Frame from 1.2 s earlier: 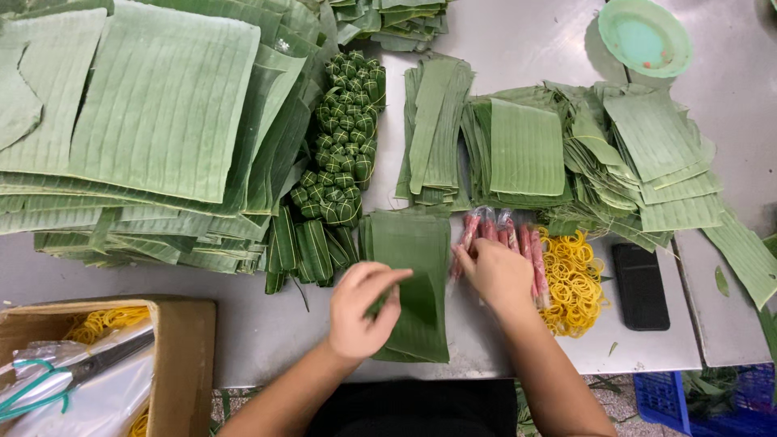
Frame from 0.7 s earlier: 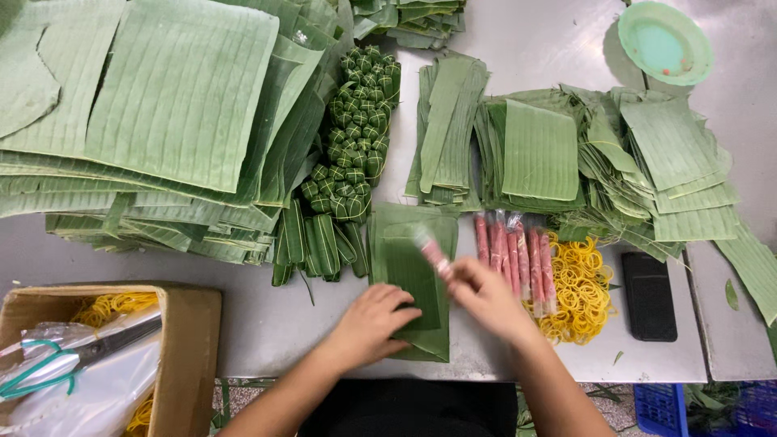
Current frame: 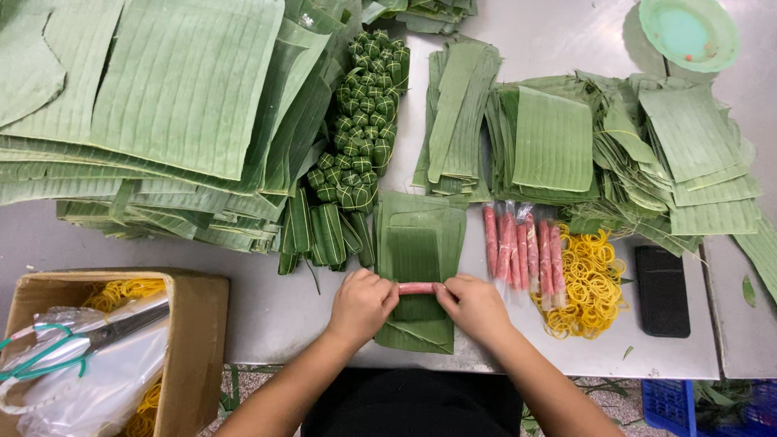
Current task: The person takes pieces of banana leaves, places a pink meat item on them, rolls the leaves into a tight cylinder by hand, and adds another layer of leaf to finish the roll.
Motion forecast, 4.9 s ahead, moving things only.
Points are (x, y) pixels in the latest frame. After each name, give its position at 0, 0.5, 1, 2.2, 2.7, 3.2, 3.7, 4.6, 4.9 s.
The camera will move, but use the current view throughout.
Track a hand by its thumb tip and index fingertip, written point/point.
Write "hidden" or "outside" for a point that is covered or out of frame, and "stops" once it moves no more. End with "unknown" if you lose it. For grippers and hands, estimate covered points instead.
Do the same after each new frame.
banana leaf wrapper sheet: (420, 325) (420, 325) (420, 325) (418, 279) (421, 292) (420, 266) (418, 237) (431, 293) (454, 301)
left hand: (397, 286)/(386, 293) (416, 302)/(415, 284) (410, 290)/(407, 277) (411, 280)/(407, 272) (415, 302)/(415, 289) (413, 279)/(409, 269) (405, 245)/(409, 222) (435, 284)/(440, 265) (432, 323)/(436, 245)
right hand: (438, 290)/(450, 296) (430, 302)/(425, 283) (429, 289)/(426, 275) (432, 286)/(435, 267) (430, 305)/(429, 286) (428, 275)/(428, 257) (437, 254)/(427, 230) (431, 328)/(426, 280) (448, 322)/(444, 267)

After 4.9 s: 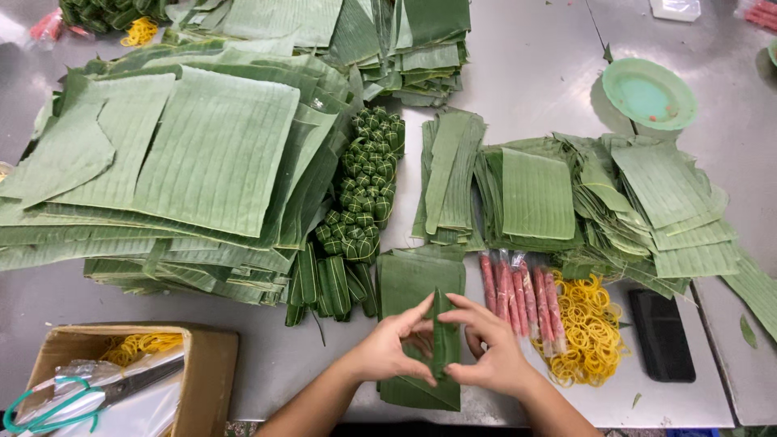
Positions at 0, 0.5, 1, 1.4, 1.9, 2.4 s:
banana leaf wrapper sheet: (444, 335) (440, 351) (432, 327) (458, 359) (449, 352) (453, 353)
left hand: (433, 371)/(432, 294) (432, 348)/(447, 321) (433, 354)/(442, 312) (453, 393)/(466, 318) (457, 389)/(456, 313) (458, 390)/(458, 315)
right hand: (449, 370)/(441, 315) (435, 362)/(431, 339) (444, 329)/(439, 305) (467, 327)/(461, 331) (633, 320)/(645, 314) (603, 321)/(614, 315)

